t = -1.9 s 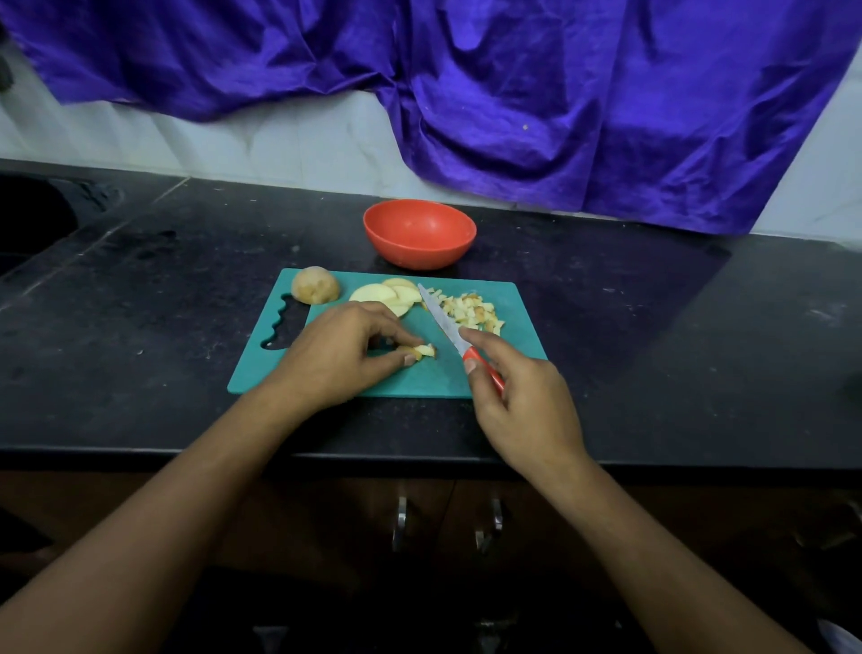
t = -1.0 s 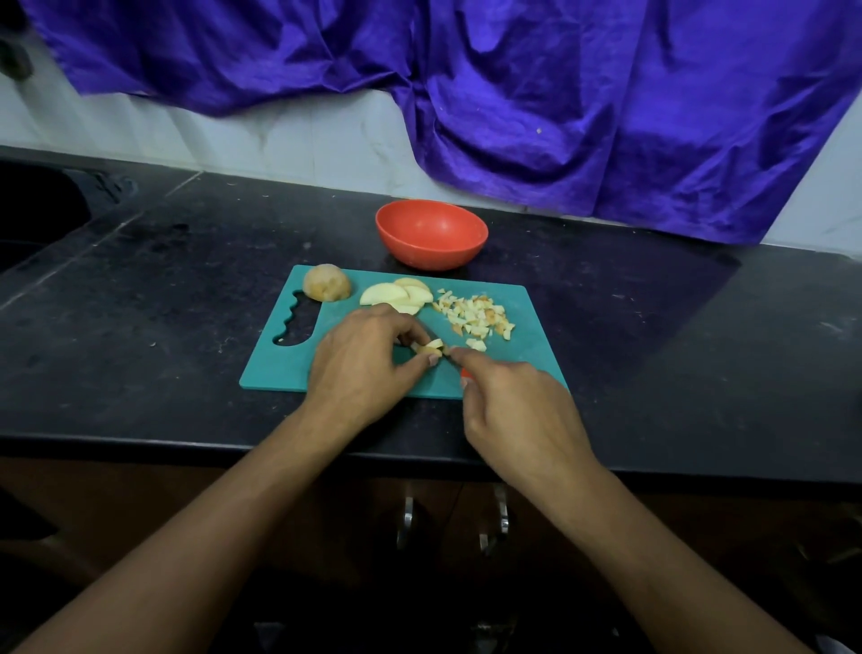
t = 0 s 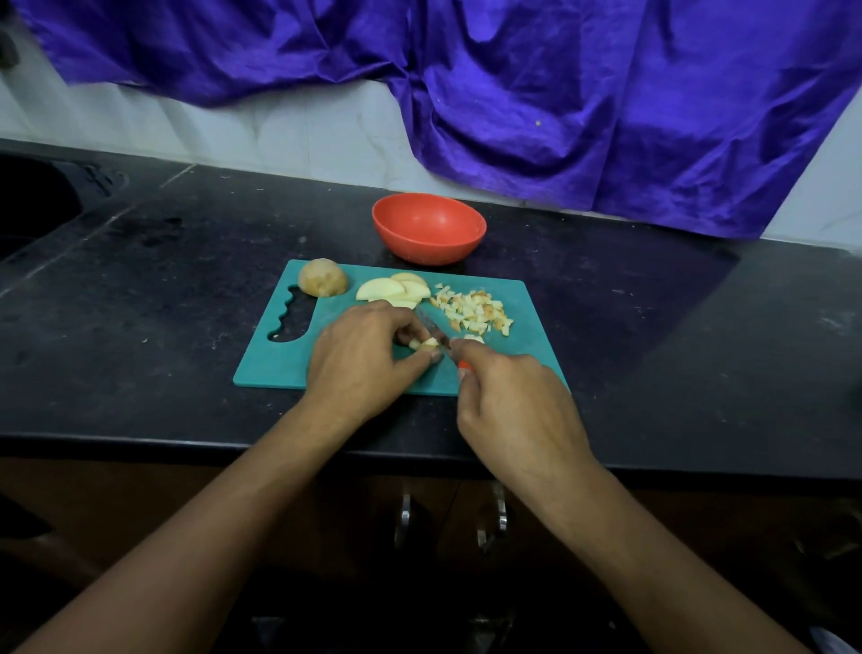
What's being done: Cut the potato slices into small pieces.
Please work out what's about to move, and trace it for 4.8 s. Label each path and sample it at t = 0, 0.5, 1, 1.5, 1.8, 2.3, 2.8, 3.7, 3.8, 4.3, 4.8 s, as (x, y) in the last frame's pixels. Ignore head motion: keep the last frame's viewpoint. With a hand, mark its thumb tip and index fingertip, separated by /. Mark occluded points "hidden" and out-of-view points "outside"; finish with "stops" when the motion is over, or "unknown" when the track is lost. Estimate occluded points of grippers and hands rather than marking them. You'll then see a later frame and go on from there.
red-handled knife: (451, 351) (453, 352) (446, 347) (442, 347) (454, 345) (472, 342) (452, 350) (480, 315) (480, 314) (478, 318) (462, 346)
potato slice strips: (427, 345) (427, 346) (428, 347) (426, 348) (429, 346) (425, 348) (446, 337) (470, 331) (470, 331) hidden hidden
half-moon potato slice: (380, 289) (380, 289) (380, 289) (380, 289) (380, 289) (380, 289) (380, 289) (389, 290) (384, 288) (411, 354) (408, 354)
left hand: (439, 346)/(423, 336) (435, 350)/(426, 335) (433, 346)/(425, 336) (430, 346)/(424, 339) (428, 344)/(422, 341) (425, 352)/(421, 321) (379, 310)/(390, 297) (381, 292)/(382, 268) (381, 289)/(383, 273) (400, 336)/(398, 324) (404, 359)/(402, 343)
right hand: (463, 359)/(447, 323) (461, 358)/(448, 329) (455, 352)/(438, 323) (450, 354)/(433, 331) (451, 385)/(436, 332) (485, 351)/(476, 321) (474, 363)/(450, 329) (489, 326)/(482, 294) (490, 325)/(482, 294) (487, 329)/(479, 296) (470, 351)/(459, 317)

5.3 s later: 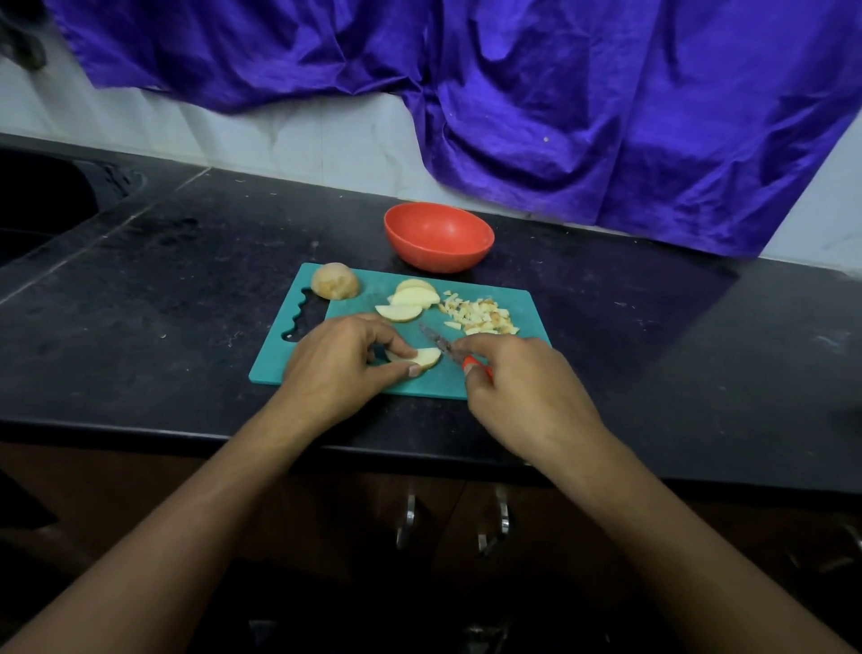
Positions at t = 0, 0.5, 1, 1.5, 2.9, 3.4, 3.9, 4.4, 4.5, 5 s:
red-handled knife: (458, 357) (445, 359) (437, 359) (435, 361) (419, 362) (438, 370) (415, 365) (442, 368) (434, 370) (412, 363)
left hand: (420, 366)/(414, 351) (422, 366)/(412, 353) (423, 367)/(413, 355) (422, 366)/(406, 355) (410, 365)/(407, 358) (401, 363)/(400, 353) (401, 364)/(398, 357) (398, 360)/(399, 355) stops
right hand: (469, 357)/(448, 336) (463, 380)/(447, 340) (451, 381)/(436, 340) (445, 369)/(428, 335) (429, 381)/(410, 333) (445, 372)/(429, 345) (426, 387)/(408, 339) (452, 373)/(435, 340) (441, 374)/(422, 340) (423, 383)/(406, 340)

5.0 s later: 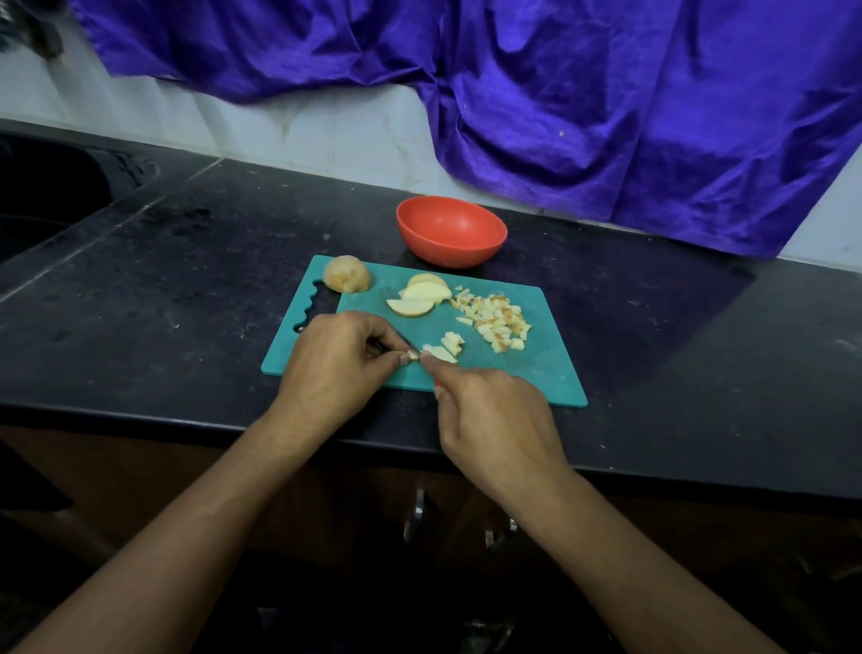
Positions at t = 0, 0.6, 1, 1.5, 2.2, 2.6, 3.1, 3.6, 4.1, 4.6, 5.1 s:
red-handled knife: (424, 359) (486, 338) (489, 346) (456, 339) (468, 362) (478, 357) (464, 360) (463, 358) (477, 352) (448, 347) (441, 348)
half-moon potato slice: (434, 353) (442, 353) (452, 353) (442, 351) (439, 348) (433, 344) stops
left hand: (409, 353)/(410, 350) (409, 356)/(411, 351) (429, 363)/(432, 322) (424, 359)/(428, 336) (439, 366)/(434, 327) (441, 359)/(424, 325) (440, 363)/(423, 326) (442, 364)/(431, 316) (447, 362)/(430, 319) (436, 356)/(425, 323) (434, 354)/(425, 328)
right hand: (435, 379)/(419, 335) (497, 347)/(487, 317) (492, 355)/(494, 317) (464, 356)/(456, 325) (475, 379)/(470, 335) (482, 360)/(472, 323) (469, 367)/(460, 328) (468, 369)/(457, 329) (479, 354)/(469, 314) (452, 361)/(443, 304) (446, 373)/(438, 310)

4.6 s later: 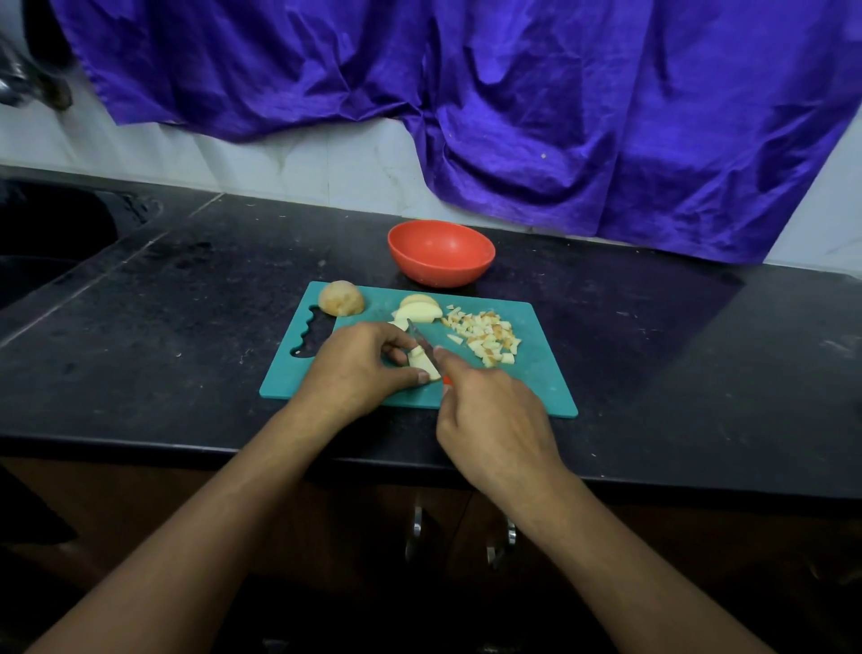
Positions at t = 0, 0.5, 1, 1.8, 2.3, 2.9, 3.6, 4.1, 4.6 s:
red-handled knife: (438, 364) (432, 365) (436, 363) (446, 376) (468, 381) (455, 379) (467, 346) (460, 356) (445, 373)
half-moon potato slice: (423, 363) (421, 365) (425, 365) (431, 364) (432, 363) (444, 352) (458, 345) stops
half-moon potato slice: (400, 324) (400, 324) (400, 324) (400, 324) (400, 324) (393, 327) (395, 325) (408, 357) (409, 365)
left hand: (428, 373)/(417, 342) (426, 371)/(417, 346) (429, 369)/(419, 346) (428, 367)/(415, 339) (427, 367)/(414, 340) (389, 337)/(392, 325) (397, 336)/(390, 309) (412, 364)/(408, 348) (409, 377)/(408, 363)
right hand: (442, 377)/(431, 323) (436, 389)/(427, 329) (442, 380)/(428, 329) (461, 397)/(443, 345) (471, 386)/(455, 356) (466, 388)/(442, 350) (474, 352)/(461, 323) (465, 366)/(453, 331) (448, 380)/(435, 336)

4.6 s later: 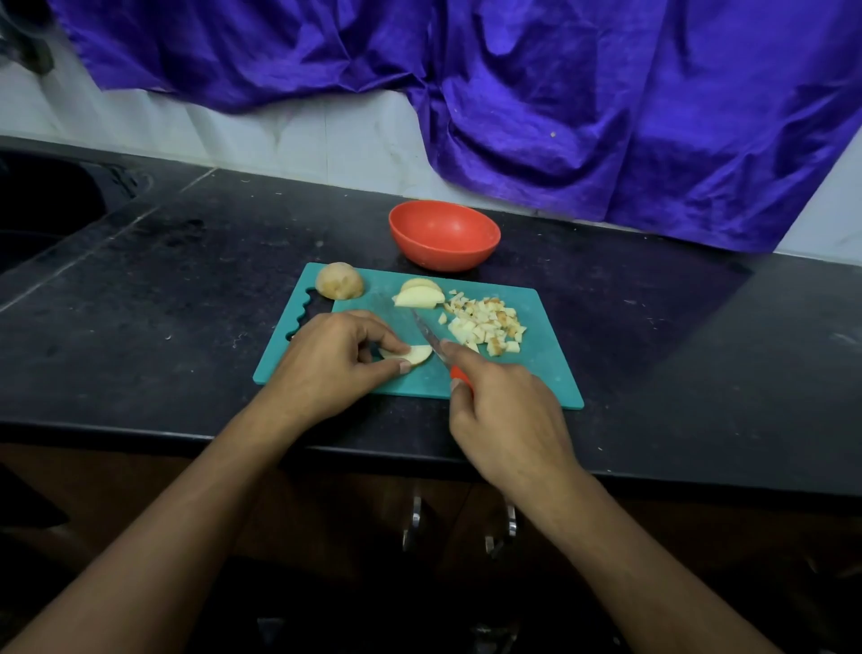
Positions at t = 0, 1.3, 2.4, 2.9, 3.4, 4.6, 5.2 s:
red-handled knife: (448, 361) (444, 366) (431, 369) (422, 365) (420, 369) (446, 367) (465, 368)
left hand: (410, 365)/(409, 350) (409, 364)/(404, 355) (401, 366)/(395, 356) (396, 363)/(399, 354) (388, 360)/(387, 353) (388, 358)/(391, 347) (395, 362)/(406, 338)
right hand: (451, 369)/(438, 323) (449, 377)/(434, 331) (439, 382)/(422, 334) (436, 389)/(416, 333) (435, 392)/(415, 343) (455, 381)/(439, 338) (470, 378)/(457, 338)

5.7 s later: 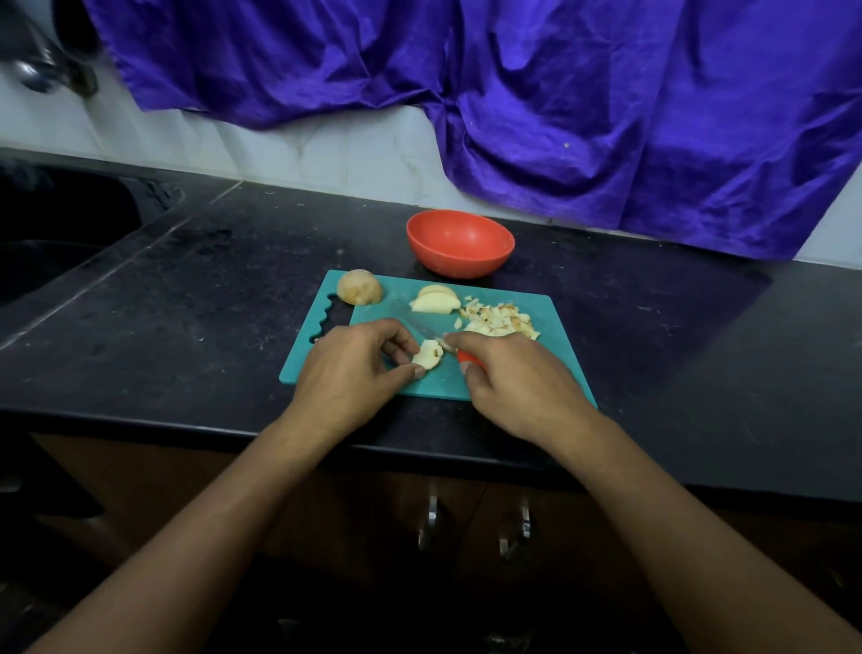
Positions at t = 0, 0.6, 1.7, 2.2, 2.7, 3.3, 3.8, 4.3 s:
red-handled knife: (455, 352) (451, 351) (457, 350) (464, 351) (447, 352) (442, 350) (438, 354) (437, 355)
left hand: (424, 370)/(418, 352) (429, 370)/(430, 339) (415, 341)/(412, 339) (429, 365)/(419, 349) (435, 364)/(419, 351) (422, 347)/(411, 332) (422, 347)/(413, 332) (434, 359)/(423, 333)
right hand: (465, 358)/(443, 326) (460, 354)/(436, 323) (461, 362)/(454, 320) (465, 360)/(461, 317) (456, 360)/(440, 321) (446, 360)/(435, 314) (442, 364)/(430, 316) (442, 372)/(429, 319)

